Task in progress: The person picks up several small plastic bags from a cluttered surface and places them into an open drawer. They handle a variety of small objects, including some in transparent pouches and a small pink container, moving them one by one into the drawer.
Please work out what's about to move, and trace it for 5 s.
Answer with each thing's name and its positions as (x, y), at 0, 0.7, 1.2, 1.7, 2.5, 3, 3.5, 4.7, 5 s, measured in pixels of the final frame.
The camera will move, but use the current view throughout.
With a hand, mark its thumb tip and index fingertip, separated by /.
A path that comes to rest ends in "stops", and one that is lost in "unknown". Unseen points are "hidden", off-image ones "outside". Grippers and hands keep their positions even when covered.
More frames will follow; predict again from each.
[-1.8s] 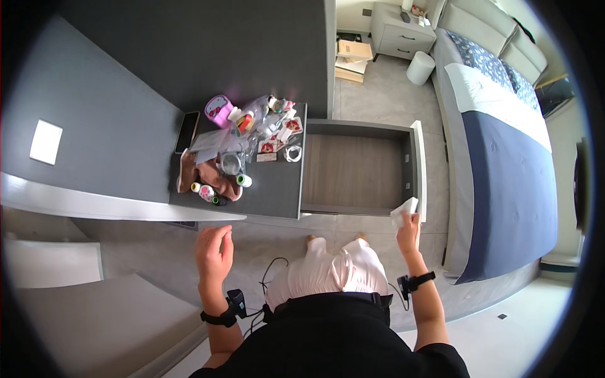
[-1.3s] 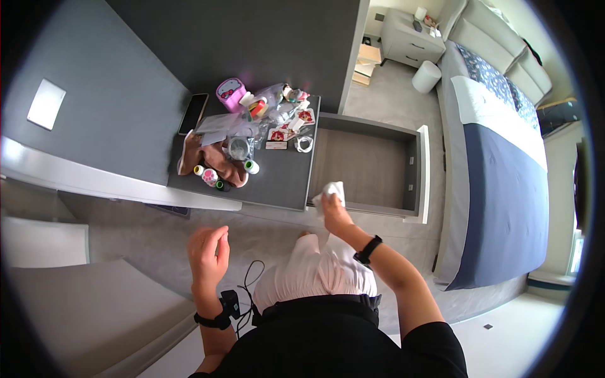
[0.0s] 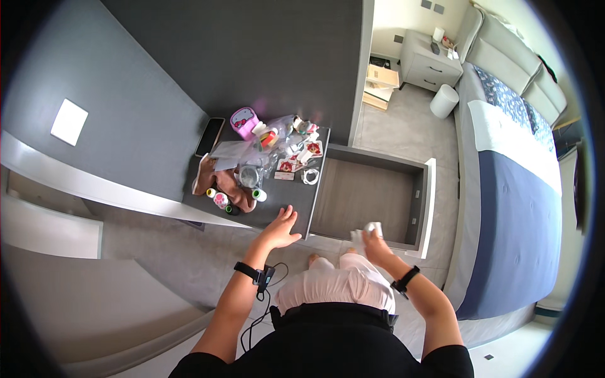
white wiping cloth: (366, 234) (354, 230) (402, 240) (408, 229) (422, 185) (421, 191) (413, 215) (278, 212) (278, 212)
left hand: (299, 237)/(294, 212) (297, 237)/(291, 211) (296, 233)/(288, 209) (300, 237)/(292, 212) (302, 238)/(296, 213) (302, 237)/(295, 211) (302, 237)/(295, 211) (278, 253)/(277, 236) (267, 258)/(266, 244)
right hand: (367, 250)/(365, 234) (353, 244)/(350, 230) (402, 255)/(403, 239) (406, 243)/(407, 240) (417, 199)/(417, 198) (422, 200)/(420, 199) (429, 224)/(420, 211) (308, 215)/(302, 197) (305, 218)/(290, 199)

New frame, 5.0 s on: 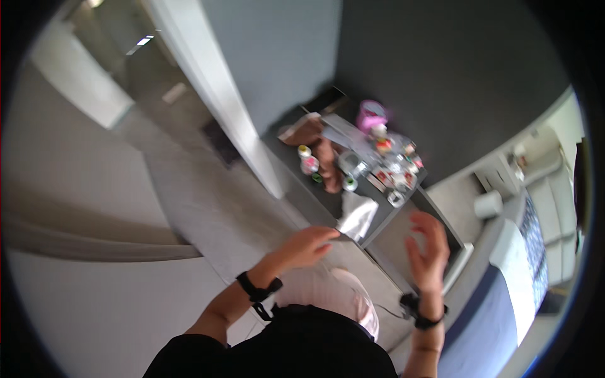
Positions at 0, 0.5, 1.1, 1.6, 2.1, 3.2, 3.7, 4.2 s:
left hand: (329, 246)/(336, 233) (364, 243)/(374, 232) (383, 253)/(393, 244) (379, 250)/(389, 241) (385, 262)/(396, 254) (397, 257)/(408, 251) (348, 199)/(357, 194) (340, 154)/(351, 151)
right hand: (411, 238)/(416, 217) (491, 341)/(516, 306) (490, 342)/(505, 315) (489, 344)/(498, 325) (487, 350)/(490, 340) (499, 358)/(494, 359) (467, 276)/(470, 268) (454, 274)/(454, 265)

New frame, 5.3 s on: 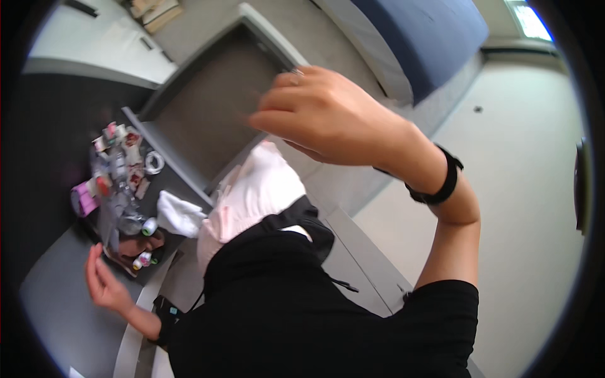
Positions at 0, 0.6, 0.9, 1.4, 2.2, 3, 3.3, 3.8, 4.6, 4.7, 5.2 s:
clear packet with white insert: (110, 220) (110, 220) (110, 220) (110, 220) (112, 214) (165, 204) (174, 186) (170, 184) (148, 210) (135, 223) (118, 230)
wide frosted plastic sheet: hidden hidden hidden hidden hidden (103, 234) (108, 223) (108, 230) (141, 202) (171, 171) (132, 204)
left hand: (95, 261)/(89, 247) (137, 253)/(130, 248) (141, 244)/(136, 242) (133, 252)/(128, 256) (111, 220)/(110, 215) (127, 224)/(119, 221) (127, 215)/(117, 214) (105, 227)/(102, 224) (130, 225)/(115, 215) (138, 229)/(120, 218) (149, 223)/(137, 226)
right hand: (288, 124)/(288, 124) (210, 153)/(193, 154) (195, 173)/(178, 176) (202, 185)/(186, 184) (203, 188)/(187, 187) (179, 187)/(187, 177) (179, 169)/(182, 157) (187, 170)/(171, 148) (185, 137)/(183, 137) (202, 125)/(198, 124) (193, 128)/(183, 128)

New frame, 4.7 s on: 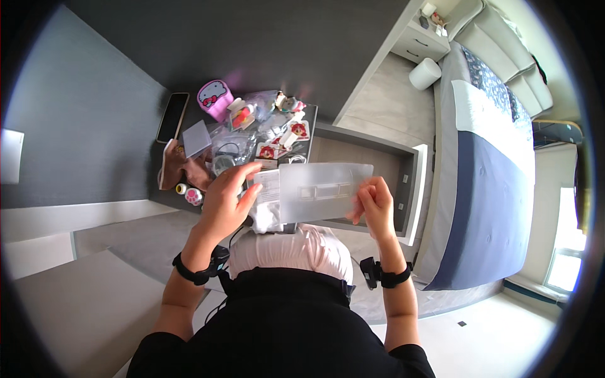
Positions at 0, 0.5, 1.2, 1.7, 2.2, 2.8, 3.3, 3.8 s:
clear packet with white insert: (271, 186) (260, 172) (287, 167) (287, 161) (277, 166) (281, 185) (277, 207) (273, 212)
wide frosted plastic sheet: (325, 192) (324, 192) (338, 169) (331, 159) stops
left hand: (255, 187)/(257, 165) (284, 200)/(281, 194) (274, 191)/(282, 185) (271, 189)/(280, 182) (258, 186)/(261, 181) (264, 203)/(259, 194) (261, 202)/(259, 200) (251, 213)/(244, 210)
right hand: (361, 190)/(361, 188) (376, 197)/(375, 192) (360, 177)/(358, 175) (346, 175)/(347, 170) (348, 179)/(350, 173) (310, 194)/(309, 192) (322, 209)/(323, 209) (334, 212)/(334, 215)

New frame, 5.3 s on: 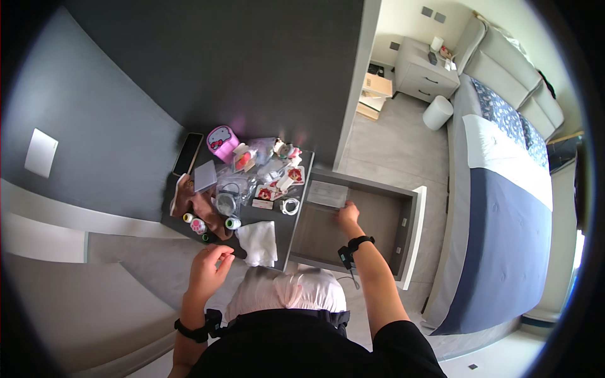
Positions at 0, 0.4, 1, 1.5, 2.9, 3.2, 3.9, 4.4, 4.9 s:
thin transparent plastic film: hidden hidden (210, 181) (170, 167) (343, 206) (331, 199) (326, 202) hidden hidden
left hand: (230, 257)/(230, 251) (217, 239)/(214, 233) (219, 205)/(209, 192) (180, 185)/(179, 179) (243, 248)/(247, 247) (237, 243)/(242, 241) (240, 239)/(244, 235) (222, 229)/(222, 219) (227, 196)/(220, 187)
right hand: (341, 208)/(344, 204) (344, 214)/(349, 204) (357, 233)/(356, 224) (354, 229)/(353, 221) (362, 212)/(361, 211) (345, 200)/(345, 198) (337, 213)/(334, 204) (338, 210)/(339, 201) (345, 223)/(345, 218)

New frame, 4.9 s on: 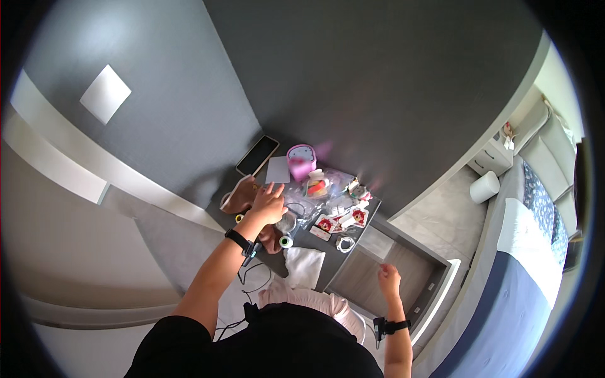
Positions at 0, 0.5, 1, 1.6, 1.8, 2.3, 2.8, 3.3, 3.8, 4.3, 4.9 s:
narrow frosted plastic sleeve: (283, 190) (276, 179) (323, 231) (341, 278) (344, 274) (384, 259) (367, 242) (367, 244) stops
left hand: (285, 211)/(279, 200) (279, 201)/(272, 183) (314, 230)/(314, 223) (336, 273)/(341, 257) (324, 268)/(333, 256) (303, 254)/(310, 249) (295, 247)/(309, 230) (304, 248)/(318, 227) (305, 250)/(317, 230) (302, 255)/(313, 233) (283, 242)/(286, 218)
right hand: (380, 271)/(381, 266) (380, 269)/(380, 264) (367, 264)/(367, 256) (365, 273)/(359, 268) (377, 270)/(372, 269) (403, 268)/(400, 267) (385, 250)/(385, 246) (379, 254)/(386, 250) (381, 257)/(385, 254) (378, 263)/(377, 261) (372, 270)/(374, 265)

